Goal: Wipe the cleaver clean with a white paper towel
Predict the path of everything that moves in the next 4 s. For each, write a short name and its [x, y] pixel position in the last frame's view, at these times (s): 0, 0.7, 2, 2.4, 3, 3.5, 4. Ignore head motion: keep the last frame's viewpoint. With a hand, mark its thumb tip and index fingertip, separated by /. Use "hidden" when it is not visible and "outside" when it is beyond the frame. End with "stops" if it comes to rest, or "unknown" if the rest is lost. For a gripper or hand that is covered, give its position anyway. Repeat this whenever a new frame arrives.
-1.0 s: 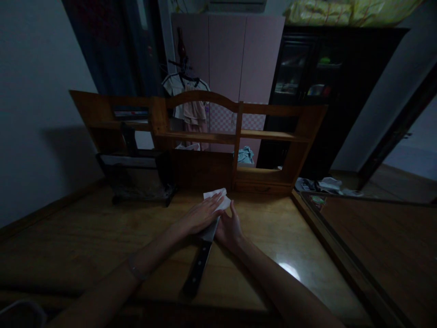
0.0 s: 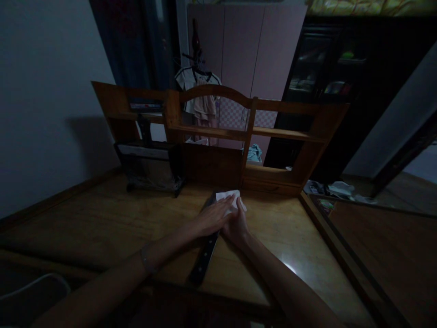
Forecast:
white paper towel: [230, 202] [205, 215] [214, 204] [221, 206] [207, 210] [225, 196] [218, 196]
left hand: [234, 214]/[237, 199] [205, 227]/[212, 212] [213, 208]/[224, 199] [220, 214]/[232, 206] [204, 213]/[217, 207] [228, 204]/[236, 196] [224, 204]/[228, 192]

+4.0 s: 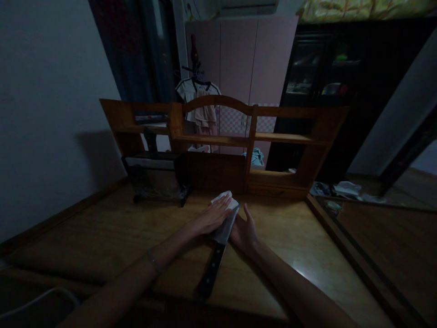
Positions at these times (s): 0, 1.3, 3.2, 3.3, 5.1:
steel cleaver with black handle: [222, 238] [224, 232] [230, 219] [230, 216] [230, 221]
white paper towel: [224, 203] [219, 228] [226, 238] [226, 238] [230, 244]
left hand: [230, 212]/[233, 199] [219, 238]/[233, 226] unknown
right hand: [243, 205]/[226, 203] [236, 208]/[227, 210] [245, 204]/[240, 204] stops

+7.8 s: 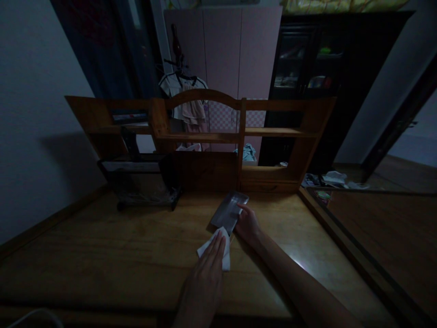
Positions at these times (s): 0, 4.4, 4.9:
white paper towel: [216, 249] [215, 263] [212, 272]
left hand: [213, 267]/[227, 239] [189, 288]/[225, 263] [190, 291]/[222, 275]

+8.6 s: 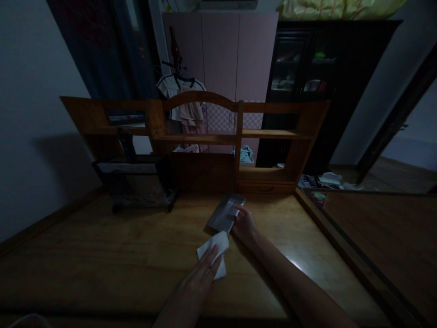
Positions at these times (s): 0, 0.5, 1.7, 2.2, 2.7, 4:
steel cleaver with black handle: [223, 226] [222, 229] [201, 221] [201, 220] [203, 229] [204, 225]
white paper towel: [214, 254] [229, 271] [237, 270] [237, 270] [231, 272] [205, 227]
left hand: [198, 281]/[226, 257] [221, 304]/[238, 274] [210, 203]/[211, 206] [206, 199]/[208, 206] [209, 206]/[210, 214] [208, 208]/[209, 217]
right hand: [234, 207]/[231, 206] [235, 205]/[232, 205] [221, 216]/[215, 206] [223, 206]/[222, 213] [218, 281]/[230, 257] [207, 241]/[200, 229]

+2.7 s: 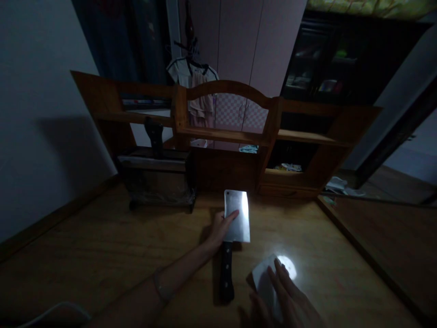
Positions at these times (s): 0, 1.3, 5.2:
white paper towel: [268, 285] [242, 236] [229, 282]
right hand: [258, 296]/[267, 268] [249, 254]/[239, 239] [241, 316]/[223, 288]

